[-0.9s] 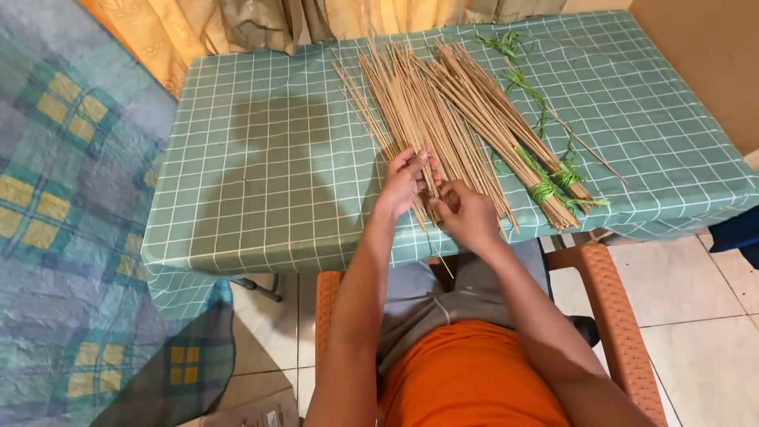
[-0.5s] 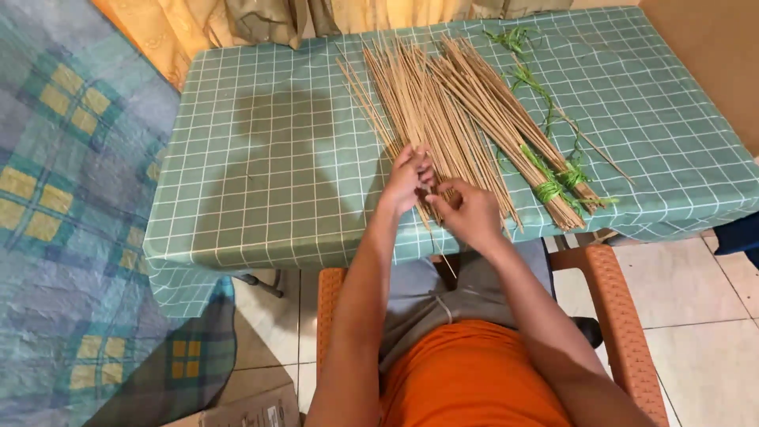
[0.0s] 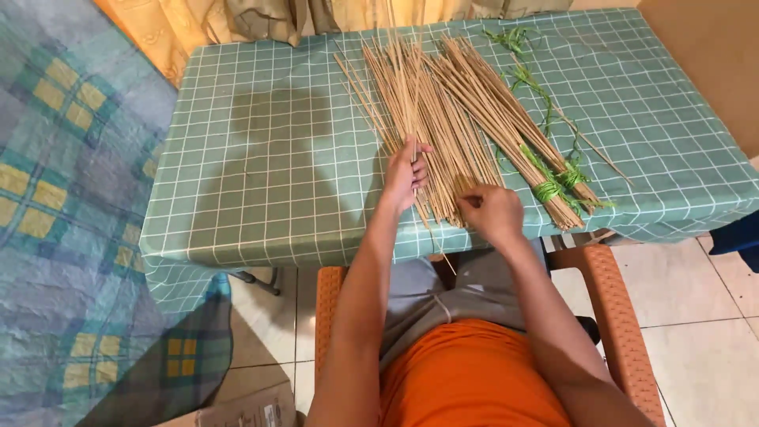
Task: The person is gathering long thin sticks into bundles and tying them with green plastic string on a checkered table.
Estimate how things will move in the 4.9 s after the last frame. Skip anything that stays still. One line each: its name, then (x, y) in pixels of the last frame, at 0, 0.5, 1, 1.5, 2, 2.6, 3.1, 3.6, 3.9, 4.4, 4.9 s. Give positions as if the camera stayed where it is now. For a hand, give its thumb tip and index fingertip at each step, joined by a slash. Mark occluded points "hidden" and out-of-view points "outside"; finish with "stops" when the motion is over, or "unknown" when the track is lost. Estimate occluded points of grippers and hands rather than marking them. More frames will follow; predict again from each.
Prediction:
single thin stick: hidden hidden hidden hidden hidden hidden hidden hidden (474, 133) (477, 124) (417, 115)
left hand: (408, 135)/(428, 151) (407, 135)/(429, 149) (413, 136)/(435, 148) (418, 141)/(425, 149) (409, 138)/(422, 152) (416, 141)/(427, 150) (414, 142)/(423, 151) (400, 135)/(429, 151) (402, 135)/(427, 151) (407, 137)/(432, 151) (427, 140)/(435, 161)
right hand: (459, 202)/(462, 197) (477, 196)/(478, 166) (452, 168)/(457, 143) (430, 204)/(440, 199) (428, 195)/(436, 193) (435, 186)/(445, 188) (462, 198)/(463, 200) (500, 172)/(498, 170) (492, 191)/(479, 181) (489, 184)/(476, 177) (433, 195)/(433, 181)

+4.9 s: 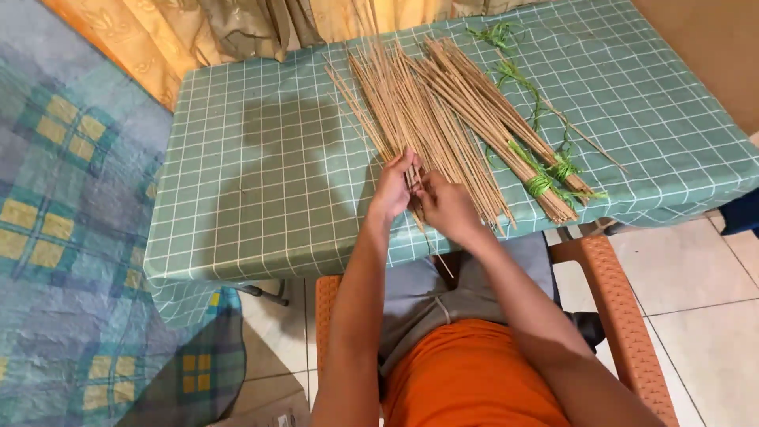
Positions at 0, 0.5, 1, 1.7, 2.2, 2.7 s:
single thin stick: hidden hidden hidden hidden (451, 133) (452, 112)
left hand: (413, 142)/(423, 163) (391, 138)/(408, 154) (396, 142)/(407, 152) (399, 145)/(405, 153) (383, 142)/(412, 158) (387, 142)/(415, 166)
right hand: (423, 196)/(422, 183) (417, 212)/(427, 198) (416, 214)/(426, 197) (450, 198)/(459, 185) (466, 186)/(467, 188) (450, 179)/(446, 177)

